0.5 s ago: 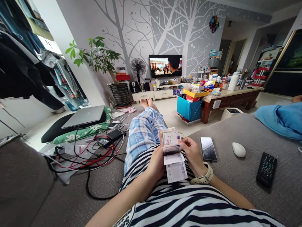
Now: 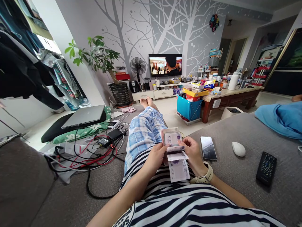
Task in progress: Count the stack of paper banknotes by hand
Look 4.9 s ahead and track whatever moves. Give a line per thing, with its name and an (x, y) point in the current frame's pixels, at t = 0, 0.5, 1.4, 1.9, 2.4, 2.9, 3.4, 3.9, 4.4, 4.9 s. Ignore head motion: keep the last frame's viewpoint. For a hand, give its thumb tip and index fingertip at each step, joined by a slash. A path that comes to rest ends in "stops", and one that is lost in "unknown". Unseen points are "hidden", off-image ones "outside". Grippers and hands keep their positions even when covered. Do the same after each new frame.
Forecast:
stack of paper banknotes: (175, 153) (175, 153) (176, 152) (175, 151) (173, 148) (175, 151) (171, 154) (170, 153) stops
left hand: (170, 145)/(173, 145) (169, 148)/(170, 150) (162, 141)/(170, 144) (164, 143)/(170, 147) (166, 147)/(174, 142) (171, 142)/(176, 143) (167, 140)/(174, 140) (166, 141)/(172, 142) (167, 143)/(170, 144) (169, 145)/(170, 143)
right hand: (178, 142)/(182, 146) (178, 141)/(182, 146) (179, 141)/(182, 146) (179, 141)/(182, 146) (178, 142)/(181, 146) (180, 141)/(181, 145) (177, 141)/(178, 147) (176, 142)/(181, 150) (176, 146)/(175, 150) (176, 142)/(180, 149)

